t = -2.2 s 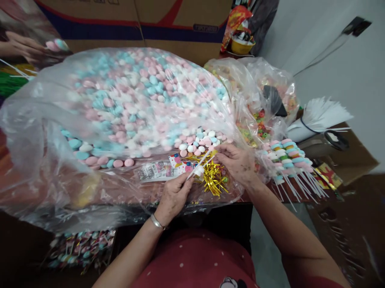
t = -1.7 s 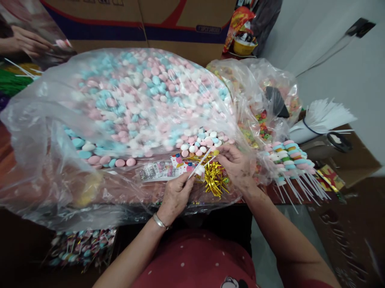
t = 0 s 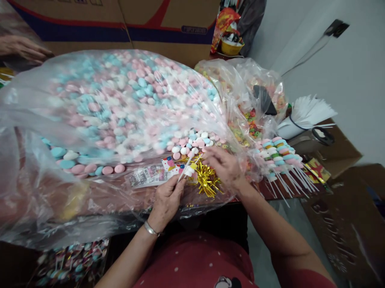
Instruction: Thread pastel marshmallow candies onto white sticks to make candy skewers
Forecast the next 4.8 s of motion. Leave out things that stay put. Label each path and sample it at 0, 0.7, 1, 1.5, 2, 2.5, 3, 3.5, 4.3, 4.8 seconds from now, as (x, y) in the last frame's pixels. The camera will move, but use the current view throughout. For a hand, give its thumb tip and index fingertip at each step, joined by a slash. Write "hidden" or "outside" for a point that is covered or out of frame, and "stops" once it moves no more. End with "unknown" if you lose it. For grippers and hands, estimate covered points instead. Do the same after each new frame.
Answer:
white marshmallow: hidden hidden hidden (204, 147) (205, 147) (202, 150) (198, 151) (201, 150) (197, 152) (192, 156)
right hand: (208, 156)/(201, 152) (215, 143)/(211, 141) (211, 147)/(206, 147) (206, 150)/(203, 147) (206, 150)/(202, 146) (203, 152)/(200, 148) (202, 156)/(194, 156) (206, 149)/(200, 146) (202, 154)/(195, 150) (197, 158)/(190, 154)

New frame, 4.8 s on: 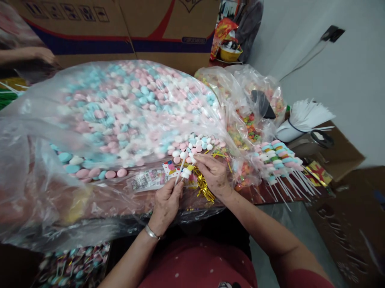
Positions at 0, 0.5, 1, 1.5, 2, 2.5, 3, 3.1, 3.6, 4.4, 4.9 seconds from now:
white skewer stick with white marshmallow: (185, 174) (184, 173) (182, 172) (183, 173) (183, 174) (185, 174) (192, 177) (193, 177) (190, 177) (187, 176) (186, 177)
plain white plastic stick: (181, 168) (179, 168) (174, 167) (175, 168) (176, 169) (179, 168) (190, 173) (190, 173) (185, 172) (182, 170) (180, 170)
yellow gummy candy: (188, 169) (187, 169) (185, 165) (186, 167) (186, 168) (189, 168) (196, 172) (196, 173) (194, 172) (191, 171) (189, 173)
white marshmallow: (192, 159) (189, 163) (187, 159) (188, 161) (189, 161) (191, 162) (200, 168) (200, 168) (198, 166) (194, 166) (192, 168)
red gummy candy: hidden hidden hidden hidden hidden (214, 162) (209, 165) (208, 165) (213, 158) (246, 146) hidden
left hand: (182, 182)/(186, 186) (181, 181)/(181, 192) (178, 181)/(179, 191) (180, 182)/(182, 189) (180, 182)/(182, 186) (181, 183)/(183, 191) (186, 186)/(191, 183) (186, 186)/(190, 182) (184, 186)/(188, 185) (183, 186)/(184, 191) (184, 187)/(183, 190)
right hand: (197, 162)/(190, 157) (198, 163)/(188, 157) (216, 158)/(213, 159) (218, 158)/(216, 161) (215, 164)/(214, 169) (219, 163)/(214, 161) (209, 161)/(208, 159) (208, 161)/(206, 159) (216, 155)/(211, 150) (245, 152)/(242, 147) (265, 164)/(259, 167)

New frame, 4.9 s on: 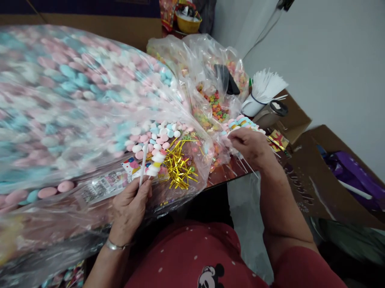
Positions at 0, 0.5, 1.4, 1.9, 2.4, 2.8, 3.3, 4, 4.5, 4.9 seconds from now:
plain white plastic stick: (144, 164) (146, 164) (146, 164) (153, 165) (155, 166) (156, 166) (142, 164) (138, 162) (139, 163) (146, 165)
white marshmallow: (159, 158) (160, 156) (160, 156) (167, 158) (168, 158) (167, 161) (155, 156) (152, 154) (153, 153) (159, 154)
green gummy candy: hidden hidden hidden (175, 149) (171, 153) (168, 156) (158, 150) (155, 148) (155, 148) (161, 149)
left hand: (151, 181)/(153, 184) (151, 181)/(154, 184) (150, 181)/(154, 181) (153, 180)/(159, 178) (153, 181)/(160, 176) (152, 181)/(159, 179) (146, 178)/(150, 189) (144, 178)/(151, 182) (145, 177)/(150, 186) (148, 177)/(156, 178)
right hand: (232, 140)/(227, 143) (215, 135)/(206, 135) (194, 167)/(192, 168) (179, 148)/(173, 146) (171, 149)/(170, 151) (173, 158)/(163, 157) (172, 134)/(164, 130) (166, 137)/(162, 135) (168, 144)/(163, 142) (165, 147)/(161, 139)

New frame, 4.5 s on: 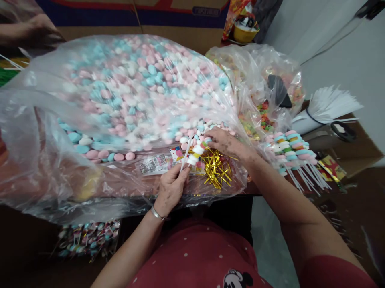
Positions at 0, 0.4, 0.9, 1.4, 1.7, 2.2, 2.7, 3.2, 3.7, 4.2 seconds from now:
plain white plastic stick: (185, 155) (190, 158) (191, 159) (191, 159) (191, 159) (192, 160) (192, 160) (190, 158) stops
white marshmallow: (199, 150) (202, 152) (204, 153) (203, 153) (204, 154) (205, 155) (204, 155) (203, 154) stops
green gummy candy: (202, 146) (206, 147) (208, 149) (207, 149) (208, 150) (209, 151) (208, 152) (206, 150) stops
blue and pink marshmallow: (207, 141) (210, 141) (212, 145) (213, 144) (212, 146) (213, 147) (212, 147) (210, 147) stops
right hand: (208, 145)/(204, 142) (209, 147)/(206, 139) (210, 148)/(210, 143) (212, 148)/(213, 141) (216, 144)/(212, 142) (217, 144)/(213, 141) (216, 147)/(210, 142) (216, 142)/(209, 139) (213, 141)/(212, 140) (215, 144)/(210, 139)

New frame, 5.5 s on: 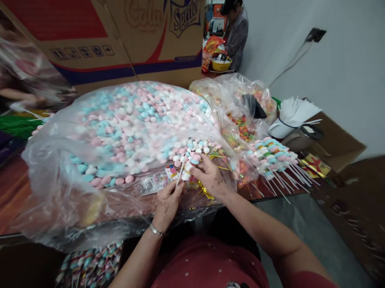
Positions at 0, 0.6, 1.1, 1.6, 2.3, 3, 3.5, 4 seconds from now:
white skewer stick with white marshmallow: (186, 175) (279, 156) stops
plain white plastic stick: hidden (166, 167) (176, 172) (188, 174) (173, 173) stops
thin white skewer stick: hidden (301, 134) (288, 130) (188, 176) (181, 173) stops
right hand: (189, 168)/(191, 157) (296, 138)/(295, 130) (287, 138)/(281, 137) (185, 177)/(191, 184) (198, 156)/(200, 159) (196, 154)/(192, 157) (197, 151)/(194, 154) (194, 155)/(191, 155)

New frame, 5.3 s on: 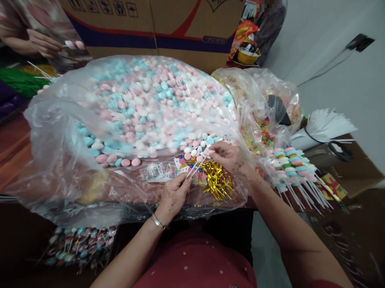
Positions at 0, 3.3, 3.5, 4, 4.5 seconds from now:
thin white skewer stick: (198, 166) (192, 173) (192, 173) (202, 171) (202, 171)
pink marshmallow: (209, 152) (194, 170) (194, 170) (200, 174) (200, 173)
left hand: (191, 179)/(192, 189) (188, 180)/(187, 190) (189, 181)/(190, 188) (193, 182)/(198, 179) (193, 182)/(197, 179)
right hand: (210, 154)/(208, 153) (223, 159)/(220, 160) (223, 159)/(220, 161) (218, 160)/(212, 158) (219, 160)/(213, 157)

